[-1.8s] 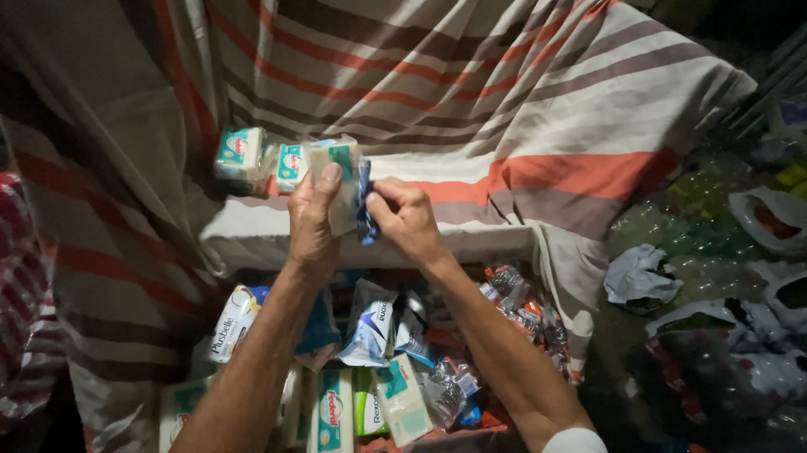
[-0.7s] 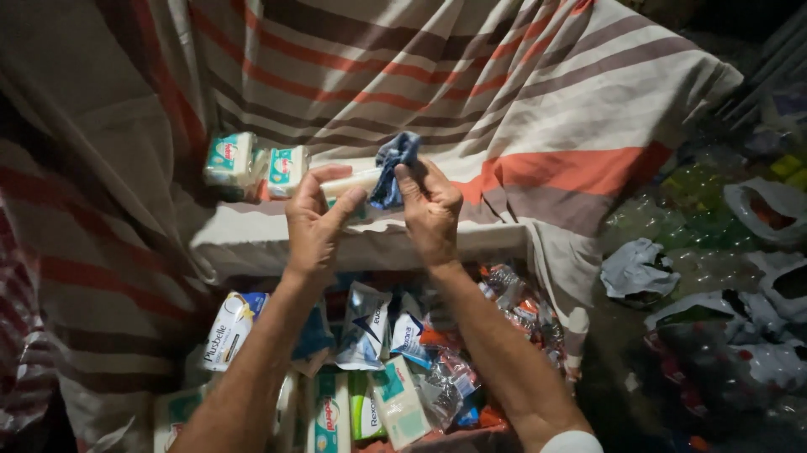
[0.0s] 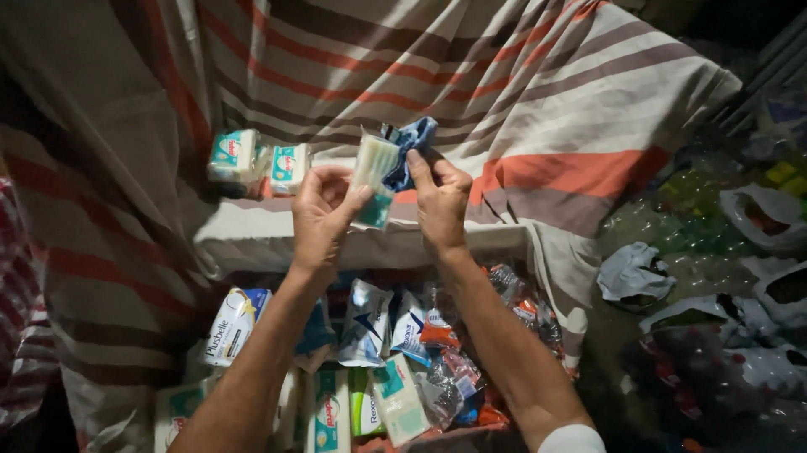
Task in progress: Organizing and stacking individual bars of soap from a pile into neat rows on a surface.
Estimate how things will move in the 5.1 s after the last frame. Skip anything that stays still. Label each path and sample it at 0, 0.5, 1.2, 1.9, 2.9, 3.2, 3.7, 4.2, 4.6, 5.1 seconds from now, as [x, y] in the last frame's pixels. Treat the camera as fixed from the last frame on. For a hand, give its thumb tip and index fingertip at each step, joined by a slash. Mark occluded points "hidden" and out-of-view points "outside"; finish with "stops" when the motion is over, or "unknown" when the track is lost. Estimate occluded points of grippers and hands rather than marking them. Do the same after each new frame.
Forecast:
blue cleaning cloth: [409, 148] [373, 213] [369, 221] [422, 169] [399, 189] [399, 193] [398, 192] [400, 194] [398, 192] [409, 188]
white soap bar with teal label: [373, 180] [356, 172] [351, 167] [395, 190] [291, 148] [283, 149] [282, 159] stops
white soap bar with teal label: [400, 399] [400, 399] [400, 399] [400, 399] [400, 399] [400, 399] [400, 399] [412, 422] [414, 418] [362, 215]
left hand: [373, 183]/[351, 164] [345, 173]/[330, 154] [340, 176]/[325, 149] [382, 211]/[374, 168] [308, 179]/[298, 158] [309, 187]/[308, 179] [345, 193]/[345, 176] [397, 428]/[424, 394] [400, 407]/[419, 391] [346, 210]/[364, 197]
right hand: [407, 150]/[404, 177] [374, 209]/[384, 236] [372, 203]/[375, 225] [400, 181]/[413, 158] [391, 191]/[396, 183] [395, 194]/[394, 186] [395, 194]/[394, 188] [399, 194]/[398, 192] [402, 193]/[398, 193] [407, 186]/[405, 189]

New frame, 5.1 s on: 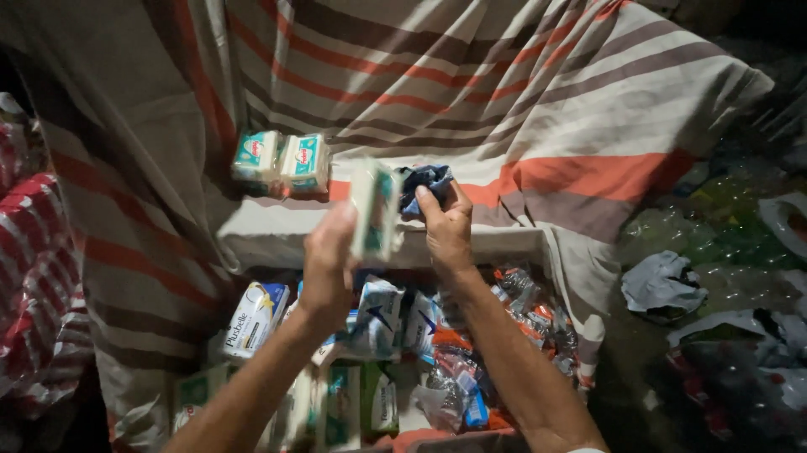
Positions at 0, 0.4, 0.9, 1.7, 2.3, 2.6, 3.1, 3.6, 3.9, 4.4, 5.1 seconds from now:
blue cleaning cloth: [422, 186] [419, 159] [368, 196] [378, 181] [421, 141] [382, 173] [398, 160] [414, 142] [408, 173] [426, 150] [438, 170]
white soap bar with teal label: [375, 211] [381, 173] [376, 156] [380, 156] [388, 172] [385, 157] [390, 177] [398, 174] [393, 175] [404, 181] [404, 186]
left hand: [359, 206]/[378, 194] [375, 167]/[382, 156] [357, 160]/[364, 173] [360, 167]/[376, 174] [378, 163]/[384, 150] [369, 169]/[373, 153] [390, 181]/[372, 156] [405, 190]/[373, 154] [399, 193]/[372, 156] [413, 201]/[380, 159] [426, 214]/[385, 153]
right hand: [421, 185]/[419, 188] [424, 162]/[433, 129] [374, 223]/[359, 207] [384, 202]/[375, 189] [427, 148]/[422, 132] [391, 199]/[379, 182] [409, 180]/[398, 161] [434, 153]/[420, 131] [419, 192]/[402, 175] [432, 151]/[419, 140] [428, 171]/[430, 153]

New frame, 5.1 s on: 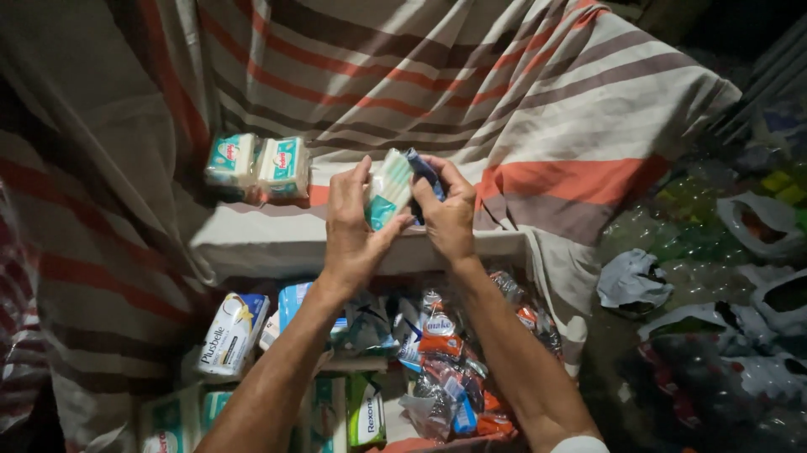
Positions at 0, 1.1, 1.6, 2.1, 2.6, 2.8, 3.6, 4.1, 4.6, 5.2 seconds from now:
blue cleaning cloth: [424, 174] [374, 177] [375, 192] [399, 225] [399, 206] [411, 165] [410, 154] [373, 237] [387, 214] [377, 168]
white soap bar with teal label: [390, 190] [369, 166] [365, 169] [375, 184] [372, 189] [372, 195] [368, 198] [364, 192] [369, 197] [372, 206]
left hand: [413, 219]/[370, 157] [362, 172]/[368, 176] [356, 169]/[356, 173] [366, 174]/[365, 178] [359, 171]/[356, 163] [362, 173]/[352, 162] [356, 174]/[344, 160] [347, 171]/[339, 157] [356, 174]/[346, 157] [362, 180]/[355, 161]
right hand: [413, 175]/[415, 157] [379, 202]/[371, 177] [366, 239]/[372, 202] [387, 226]/[381, 209] [399, 201]/[390, 196] [415, 160]/[413, 142] [403, 166]/[414, 148] [382, 258]/[370, 252] [393, 215]/[389, 200] [392, 169]/[385, 157]

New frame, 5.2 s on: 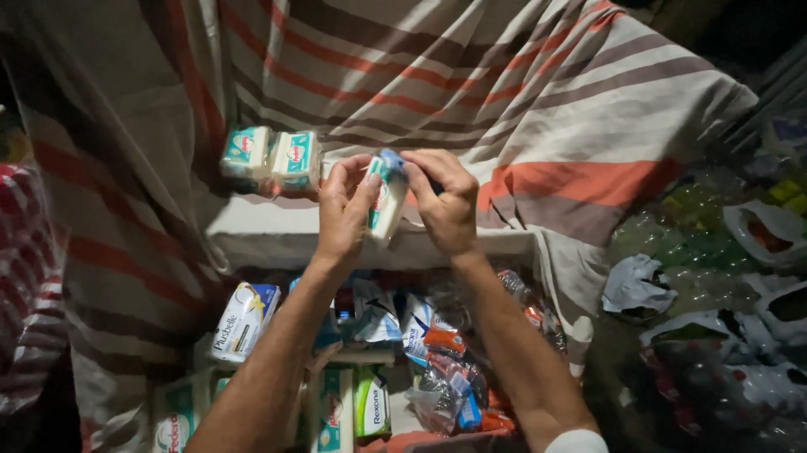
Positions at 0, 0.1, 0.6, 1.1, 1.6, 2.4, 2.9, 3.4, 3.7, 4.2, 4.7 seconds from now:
blue cleaning cloth: [392, 164] [401, 166] [397, 217] [428, 160] [430, 185] [395, 213] [415, 127] [413, 177] [412, 187] [386, 170] [403, 172]
white soap bar with teal label: [385, 201] [382, 198] [373, 181] [408, 200] [394, 172] [379, 166] [390, 177] [383, 177] [379, 170] [371, 163] [380, 171]
left hand: [376, 175]/[369, 156] [373, 174]/[363, 152] [361, 168]/[337, 142] [409, 190]/[391, 165] [376, 165]/[373, 158] [379, 171]/[364, 151] [386, 180]/[375, 151] [375, 170]/[370, 149] [409, 189]/[374, 156] [378, 168]/[379, 156] [375, 170]/[377, 155]
right hand: [407, 164]/[400, 152] [409, 179]/[407, 167] [384, 223]/[398, 208] [437, 171]/[432, 155] [425, 190]/[431, 175] [398, 241]/[385, 218] [431, 147]/[421, 122] [403, 185]/[391, 202] [406, 191]/[396, 202] [388, 184]/[387, 157] [407, 174]/[405, 148]

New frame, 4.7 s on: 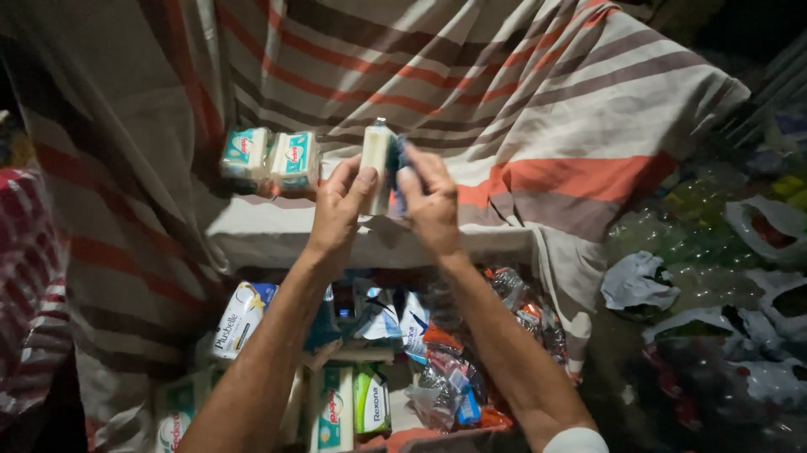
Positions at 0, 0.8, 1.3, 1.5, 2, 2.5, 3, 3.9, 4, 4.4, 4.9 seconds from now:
blue cleaning cloth: [400, 170] [390, 206] [392, 207] [390, 206] [388, 206] [389, 208] [388, 211] [388, 211] [388, 210] [390, 209] [414, 187]
white soap bar with teal label: [377, 169] [355, 152] [351, 172] [350, 172] [344, 158] stops
white soap bar with teal label: [179, 413] hidden hidden hidden hidden hidden [194, 405] [227, 403] [234, 388] [304, 274] [367, 176]
left hand: [372, 167]/[374, 153] [366, 166]/[344, 144] [368, 213]/[361, 187] [342, 202]/[353, 190] [339, 180]/[355, 168] [343, 255]/[354, 231] [250, 392]/[210, 364] [253, 407]/[235, 357] [248, 405]/[226, 359] [282, 250]/[317, 228] [349, 146]/[383, 153]
right hand: [404, 171]/[402, 146] [405, 219]/[392, 193] [407, 218]/[391, 198] [407, 218]/[392, 199] [404, 218]/[390, 198] [403, 219]/[391, 200] [408, 225]/[392, 196] [409, 222]/[393, 194] [409, 224]/[394, 193] [411, 223]/[395, 191] [426, 192]/[428, 179]

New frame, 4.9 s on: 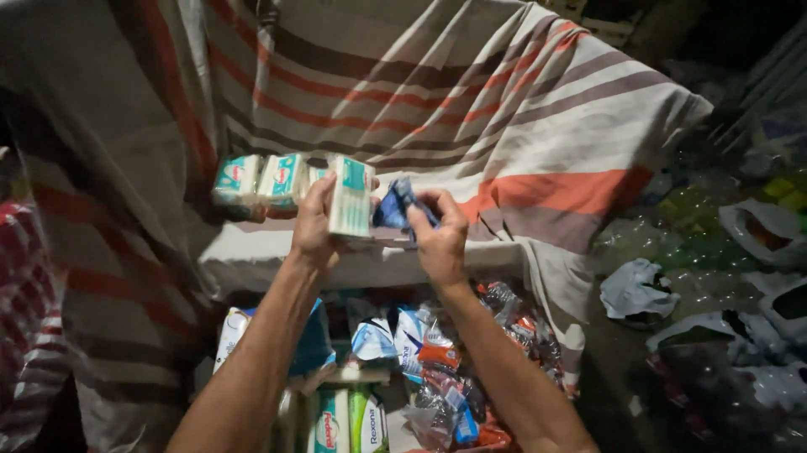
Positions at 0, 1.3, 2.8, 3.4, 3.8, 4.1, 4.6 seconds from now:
blue cleaning cloth: [398, 205] [354, 219] [370, 224] [364, 210] [401, 221] [408, 160] [392, 189]
white soap bar with teal label: [351, 196] [353, 195] [353, 201] [354, 200] [357, 192] [385, 192] [372, 177]
left hand: [333, 168]/[367, 173] [338, 166]/[361, 175] [343, 164]/[349, 164] [338, 175]/[322, 157] [349, 178]/[317, 158] [386, 204]/[354, 156] [356, 185]/[358, 170]
right hand: [410, 210]/[412, 197] [358, 239]/[342, 234] [383, 242]/[366, 225] [368, 241]/[363, 221] [376, 217]/[385, 191] [405, 171]/[406, 151] [378, 243]/[357, 221]

